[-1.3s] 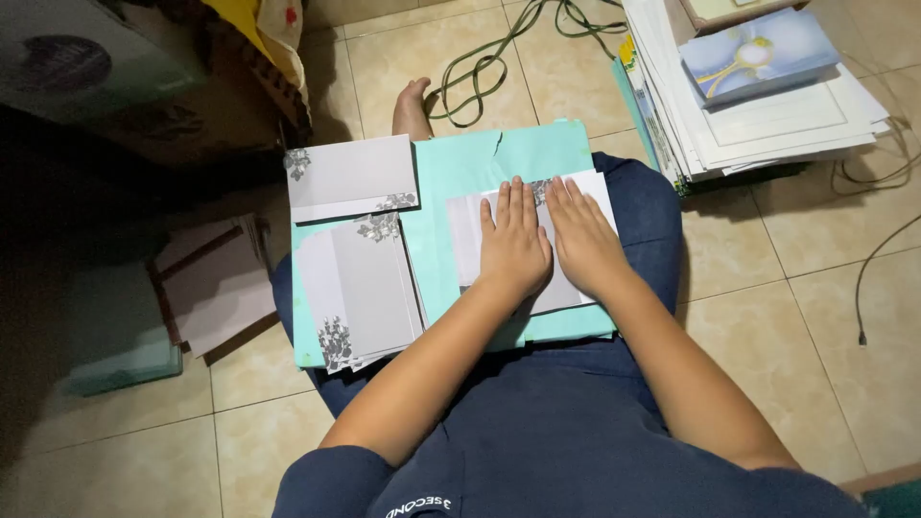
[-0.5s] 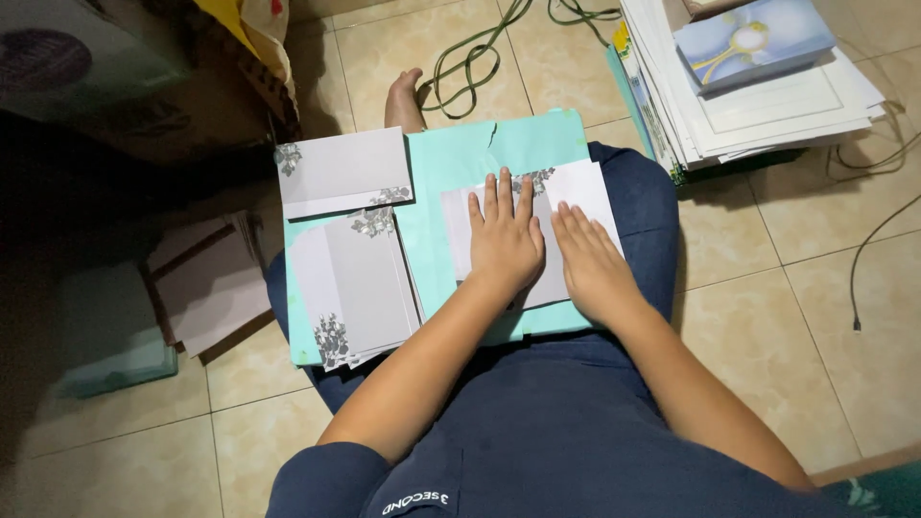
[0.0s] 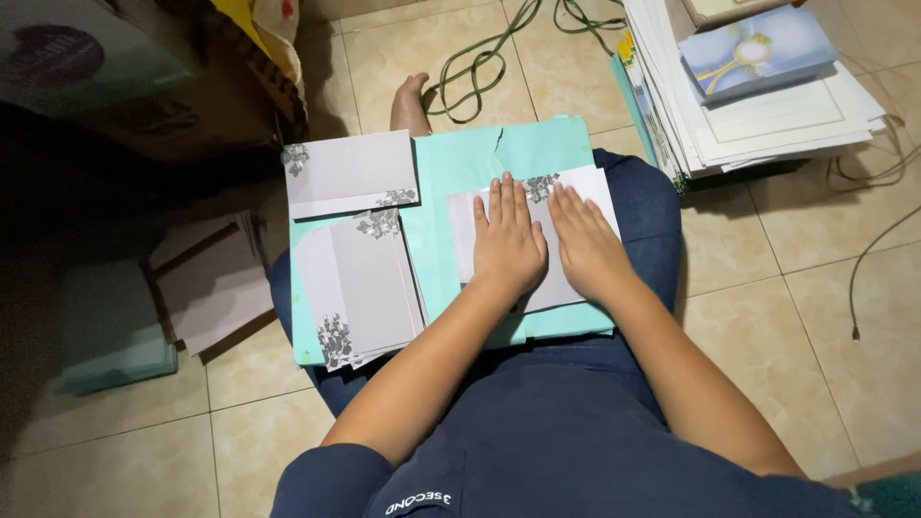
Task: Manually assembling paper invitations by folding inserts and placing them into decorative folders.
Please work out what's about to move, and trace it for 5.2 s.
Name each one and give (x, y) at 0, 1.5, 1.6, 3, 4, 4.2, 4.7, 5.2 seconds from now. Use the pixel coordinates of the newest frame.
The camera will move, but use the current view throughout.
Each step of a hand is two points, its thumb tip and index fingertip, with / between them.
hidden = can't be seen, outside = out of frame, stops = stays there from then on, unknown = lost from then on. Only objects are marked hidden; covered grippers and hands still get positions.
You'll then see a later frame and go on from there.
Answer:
grey floral invitation card: (530, 246) (527, 244) (526, 244) (527, 244) (525, 262) (438, 268) (366, 283) (366, 283)
grey floral invitation card: (591, 190) (591, 190) (591, 190) (591, 190) (591, 190) (591, 190) (591, 190) (567, 243)
left hand: (536, 224)/(517, 186) (541, 225)/(530, 189) (542, 226)/(530, 190) (539, 231)/(523, 195) (528, 316)/(577, 276) (476, 327)/(497, 297) (507, 317)/(518, 277) (563, 309)/(558, 254)
right hand: (566, 233)/(548, 196) (581, 274)/(563, 235) (575, 257)/(557, 219) (579, 281)/(565, 246) (582, 256)/(619, 215) (605, 257)/(639, 226) (613, 282)/(648, 266) (620, 284)/(636, 253)

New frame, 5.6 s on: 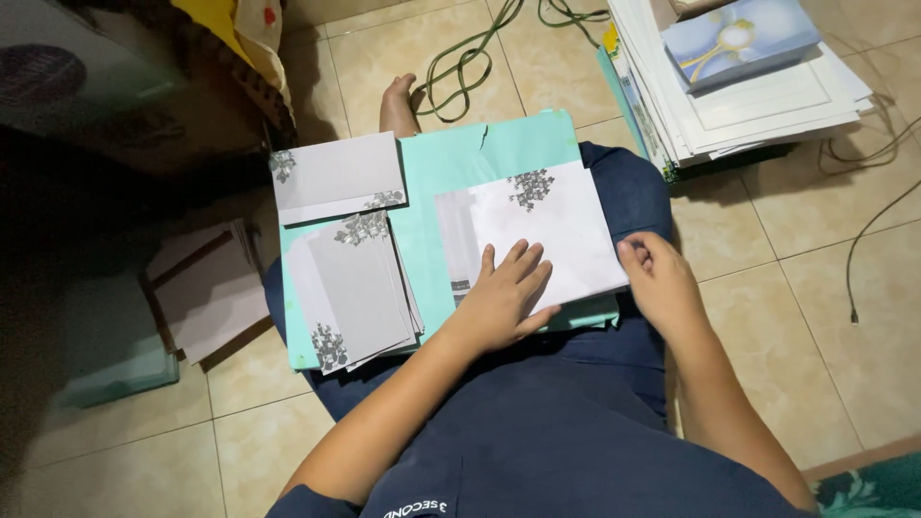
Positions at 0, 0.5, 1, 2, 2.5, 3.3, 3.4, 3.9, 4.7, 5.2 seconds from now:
grey floral invitation card: (548, 240) (541, 245) (540, 239) (514, 247) stops
left hand: (556, 311)/(547, 265) (558, 310)/(557, 260) (543, 260)/(534, 220) (528, 228)/(521, 188) (528, 225)/(520, 187) (530, 226)/(518, 187) (530, 226)/(517, 188) (531, 225)/(518, 184) stops
right hand: (621, 248)/(625, 247) (606, 258)/(626, 210) (614, 244)/(615, 220) (564, 271)/(540, 237) (567, 265)/(549, 227) (567, 266)/(540, 232) (557, 235)/(535, 201) (572, 273)/(551, 236) (561, 247)/(541, 211) (570, 268)/(542, 231)

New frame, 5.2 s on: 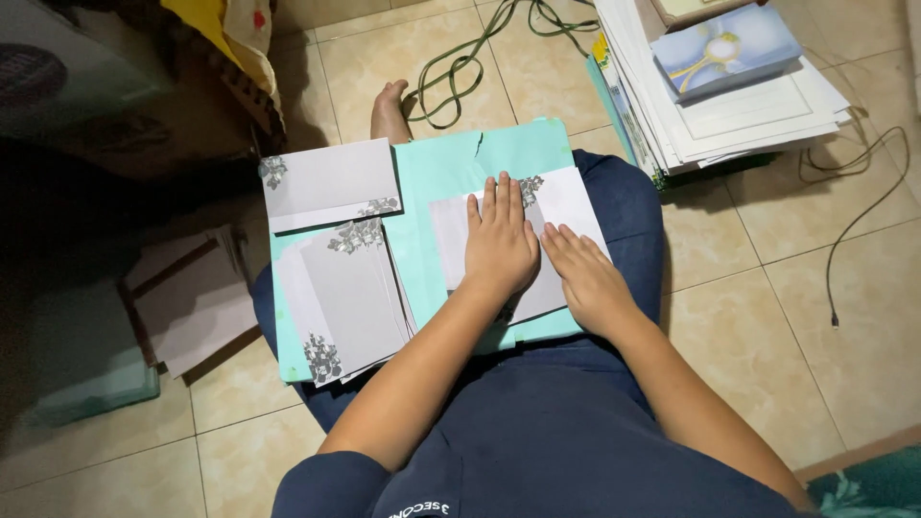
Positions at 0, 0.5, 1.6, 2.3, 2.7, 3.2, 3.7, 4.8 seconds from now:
grey floral invitation card: (517, 252) (516, 251) (521, 253) (523, 252) (519, 252) (521, 253) (521, 248) (356, 299)
left hand: (527, 224)/(513, 184) (525, 222)/(513, 183) (526, 224)/(511, 183) (527, 225)/(512, 184) (528, 223)/(512, 184) (527, 226)/(511, 187) (555, 290)/(548, 243) (410, 361)/(415, 318)
right hand: (568, 270)/(540, 234) (558, 246)/(538, 209) (546, 216)/(523, 185) (543, 210)/(526, 177) (572, 276)/(553, 238) (556, 241)/(538, 207) (549, 212)/(528, 180) (558, 235)/(566, 191)

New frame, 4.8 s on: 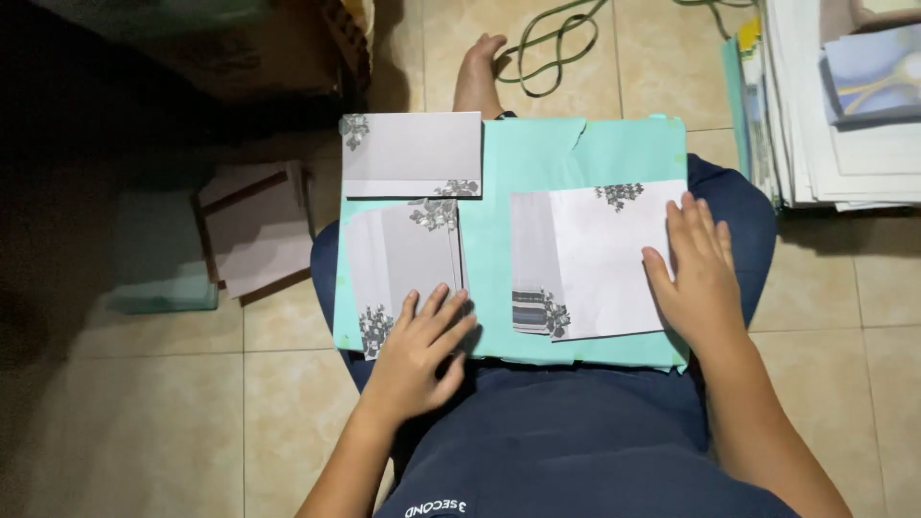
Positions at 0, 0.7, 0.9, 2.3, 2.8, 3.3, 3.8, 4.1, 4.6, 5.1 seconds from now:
grey floral invitation card: (612, 259) (617, 260) (623, 256) (580, 266) stops
left hand: (459, 356)/(474, 314) (615, 299)/(620, 262) (613, 295)/(626, 255) (597, 246)/(600, 198) (596, 246)/(600, 198) (600, 243)/(595, 193) (608, 229)/(611, 184) (604, 242)/(606, 193) (602, 243)/(596, 193) (606, 233)/(609, 185)
right hand: (648, 254)/(672, 205) (638, 277)/(695, 245) (659, 281)/(701, 241) (623, 265)/(610, 220) (620, 228)/(609, 187) (631, 294)/(615, 249) (626, 306)/(620, 260) (621, 249)/(616, 205) (631, 298)/(610, 253) (629, 284)/(620, 240)

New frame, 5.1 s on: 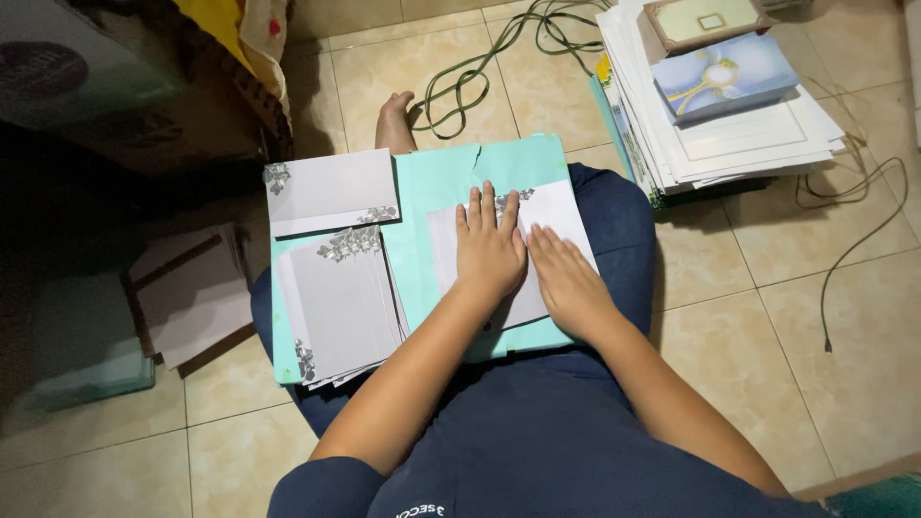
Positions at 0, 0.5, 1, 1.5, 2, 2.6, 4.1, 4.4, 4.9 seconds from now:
grey floral invitation card: (502, 262) (505, 258) (505, 257) (499, 258) (506, 257) (505, 256) (334, 289) (341, 296) (344, 295)
grey floral invitation card: (558, 214) (558, 214) (558, 214) (558, 214) (558, 214) (558, 214) (558, 214) (558, 214) (513, 244)
left hand: (516, 232)/(511, 193) (514, 238)/(506, 197) (513, 236)/(500, 197) (516, 226)/(510, 189) (511, 247)/(502, 204) (513, 239)/(503, 198) (357, 343)/(371, 306) (383, 358)/(387, 314) (534, 274)/(533, 235)
right hand: (544, 271)/(528, 235) (529, 221)/(513, 189) (542, 255)/(525, 221) (547, 281)/(532, 245) (537, 246)/(512, 213) (531, 237)/(515, 199) (571, 247)/(576, 221) (544, 263)/(589, 218) (543, 269)/(582, 228)

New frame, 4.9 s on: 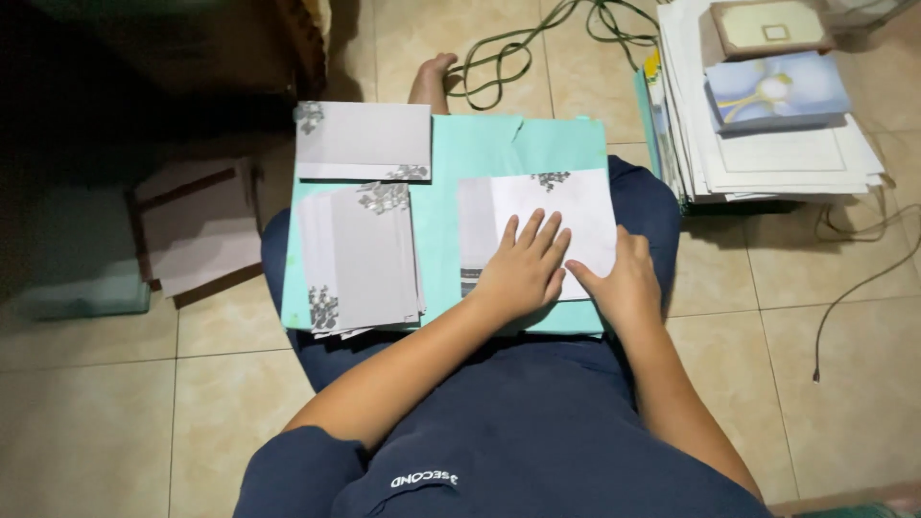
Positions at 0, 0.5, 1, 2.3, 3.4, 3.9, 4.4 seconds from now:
grey floral invitation card: (557, 237) (556, 242) (531, 247) stops
left hand: (560, 271)/(566, 231) (524, 237)/(521, 198) (543, 240)/(552, 203) (537, 228)/(536, 188) (536, 231)/(531, 187) (544, 246)/(538, 201) (537, 266)/(531, 221)
right hand: (569, 267)/(614, 231) (583, 268)/(556, 245) (562, 275)/(547, 252) (563, 281)/(555, 242) (558, 224)/(540, 188) (564, 260)/(554, 220) (569, 297)/(550, 257)

